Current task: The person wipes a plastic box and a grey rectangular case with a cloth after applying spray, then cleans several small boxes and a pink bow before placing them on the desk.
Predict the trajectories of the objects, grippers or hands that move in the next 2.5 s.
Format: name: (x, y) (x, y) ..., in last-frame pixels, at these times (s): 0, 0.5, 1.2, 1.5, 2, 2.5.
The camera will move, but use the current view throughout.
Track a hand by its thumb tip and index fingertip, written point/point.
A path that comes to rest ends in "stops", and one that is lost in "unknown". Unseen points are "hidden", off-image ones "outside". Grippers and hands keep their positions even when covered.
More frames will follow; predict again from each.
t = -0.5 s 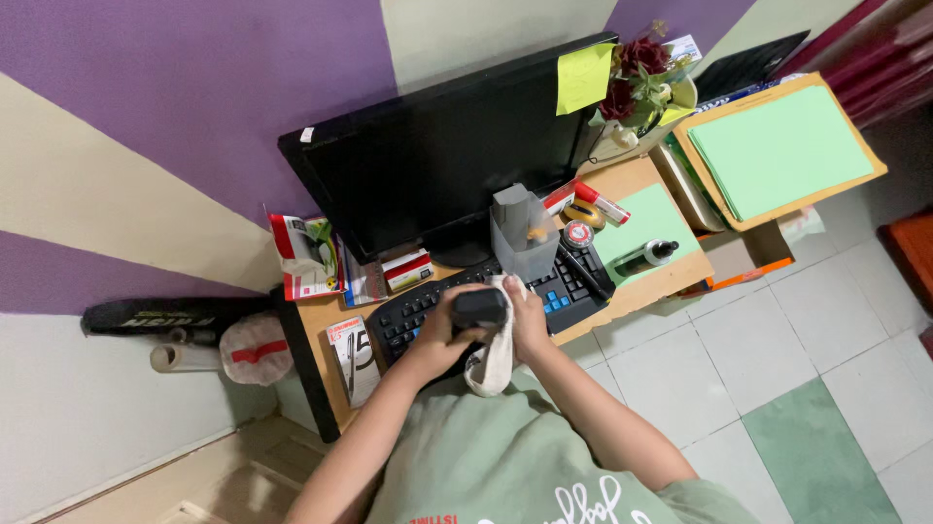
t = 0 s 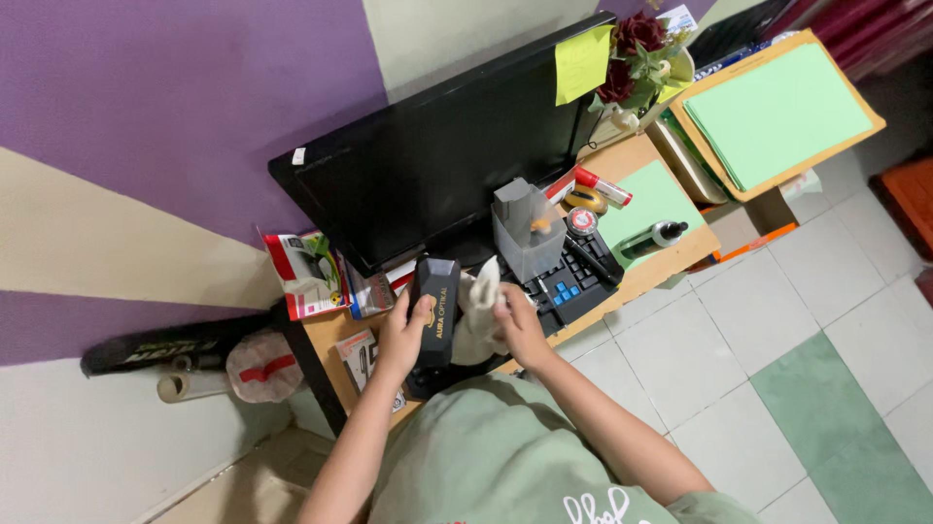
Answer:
dark grey glasses case: (434, 310) (517, 277) (517, 221) (517, 223) (488, 246) (467, 253)
translucent plastic box: (528, 234) (528, 234) (528, 234) (524, 232) (494, 249) (475, 257)
left hand: (427, 297)/(420, 277) (507, 284)/(499, 246) (512, 264)/(493, 233) (518, 268)/(476, 225) (494, 285)/(464, 248) (473, 303)/(447, 284)
right hand: (497, 305)/(493, 290) (533, 271)/(528, 234) (531, 219)/(524, 186) (556, 229)/(547, 200) (522, 276)/(511, 224) (527, 298)/(532, 271)

